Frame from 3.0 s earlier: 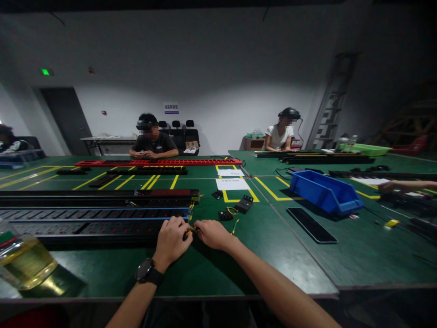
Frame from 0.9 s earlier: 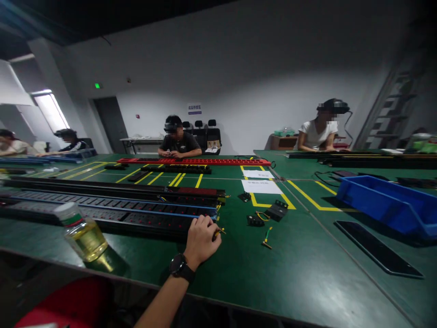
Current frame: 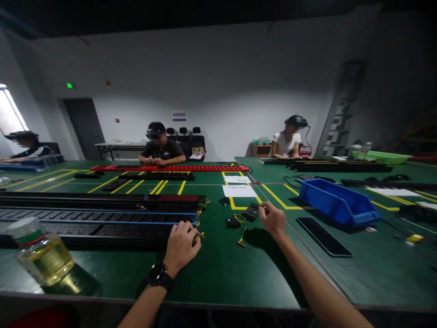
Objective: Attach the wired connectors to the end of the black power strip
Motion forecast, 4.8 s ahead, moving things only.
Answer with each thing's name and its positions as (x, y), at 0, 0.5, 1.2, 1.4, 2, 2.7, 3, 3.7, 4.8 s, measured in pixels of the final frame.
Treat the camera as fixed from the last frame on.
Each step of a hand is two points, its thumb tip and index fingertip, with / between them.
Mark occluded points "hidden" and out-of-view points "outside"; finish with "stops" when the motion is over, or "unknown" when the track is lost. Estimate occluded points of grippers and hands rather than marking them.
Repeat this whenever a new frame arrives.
small black connector block: (233, 223) (233, 223) (233, 223) (233, 223) (233, 223) (233, 223) (233, 223) (227, 229) (209, 241)
right hand: (265, 207)/(262, 211) (256, 211)/(252, 212) (255, 212)/(252, 213) (254, 212)/(251, 213) (253, 212)/(250, 214) (251, 212)/(248, 214) (244, 216)/(239, 215) (228, 237)/(227, 239) (212, 252)/(207, 250)

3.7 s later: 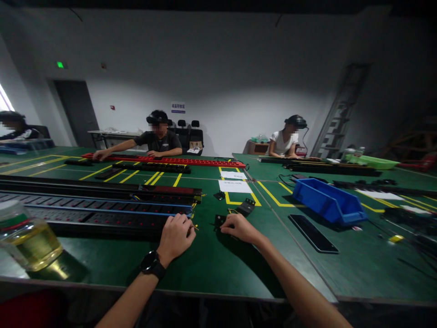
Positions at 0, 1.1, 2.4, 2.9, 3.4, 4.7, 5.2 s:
small black connector block: (221, 221) (203, 233) (200, 231) stops
right hand: (221, 229)/(220, 231) (205, 243)/(200, 241) (200, 252)/(195, 234) stops

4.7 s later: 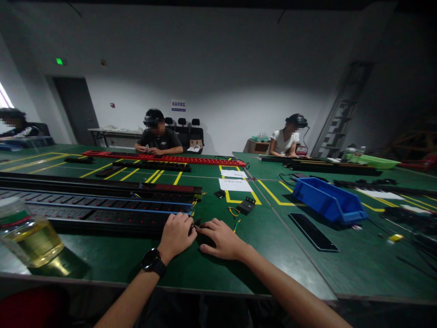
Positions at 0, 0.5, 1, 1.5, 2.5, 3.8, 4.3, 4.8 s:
short yellow wire with terminals: (236, 227) (236, 227) (236, 227) (236, 227) (236, 227) (206, 220) (198, 209) (194, 206)
left hand: (192, 227)/(190, 229) (193, 227)/(191, 228) (193, 227)/(191, 229) (193, 227)/(191, 228) (219, 229)/(220, 227) (216, 210)/(215, 215) (200, 196)/(197, 200) (194, 200)/(192, 202)
right hand: (200, 249)/(196, 232) (200, 249)/(196, 232) (200, 249)/(196, 232) (208, 224)/(205, 227) (252, 194)/(246, 203) (248, 195)/(244, 204) unknown

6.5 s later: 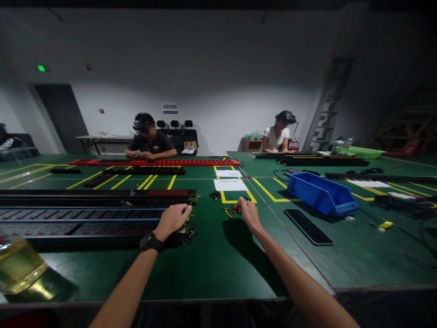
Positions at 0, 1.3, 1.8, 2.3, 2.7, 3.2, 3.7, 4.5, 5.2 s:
black rectangular connector module: (242, 202) (242, 202) (243, 202) (243, 203) (242, 203) (244, 206) (226, 211) (194, 220) (192, 220)
left hand: (190, 206)/(188, 215) (190, 208)/(189, 216) (188, 207)/(188, 213) (189, 209)/(188, 215) (189, 210)/(188, 217) (186, 213)/(190, 214) stops

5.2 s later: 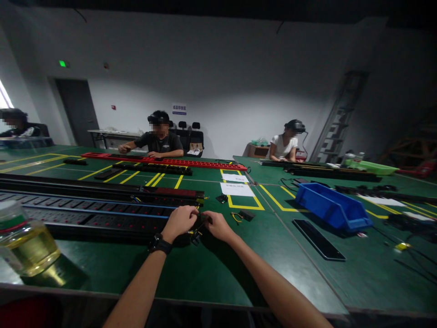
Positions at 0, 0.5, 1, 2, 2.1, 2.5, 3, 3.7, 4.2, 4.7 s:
curved yellow wire: (236, 216) (236, 216) (236, 216) (236, 217) (236, 217) (236, 216) (209, 213) (200, 203) stops
left hand: (193, 215)/(198, 216) (192, 213)/(198, 215) (191, 211)/(197, 213) (192, 211)/(196, 213) (192, 210)/(196, 213) (193, 208)/(197, 212) (208, 216)/(208, 211) (196, 198)/(196, 200) (195, 200)/(197, 199) (193, 202)/(194, 201)

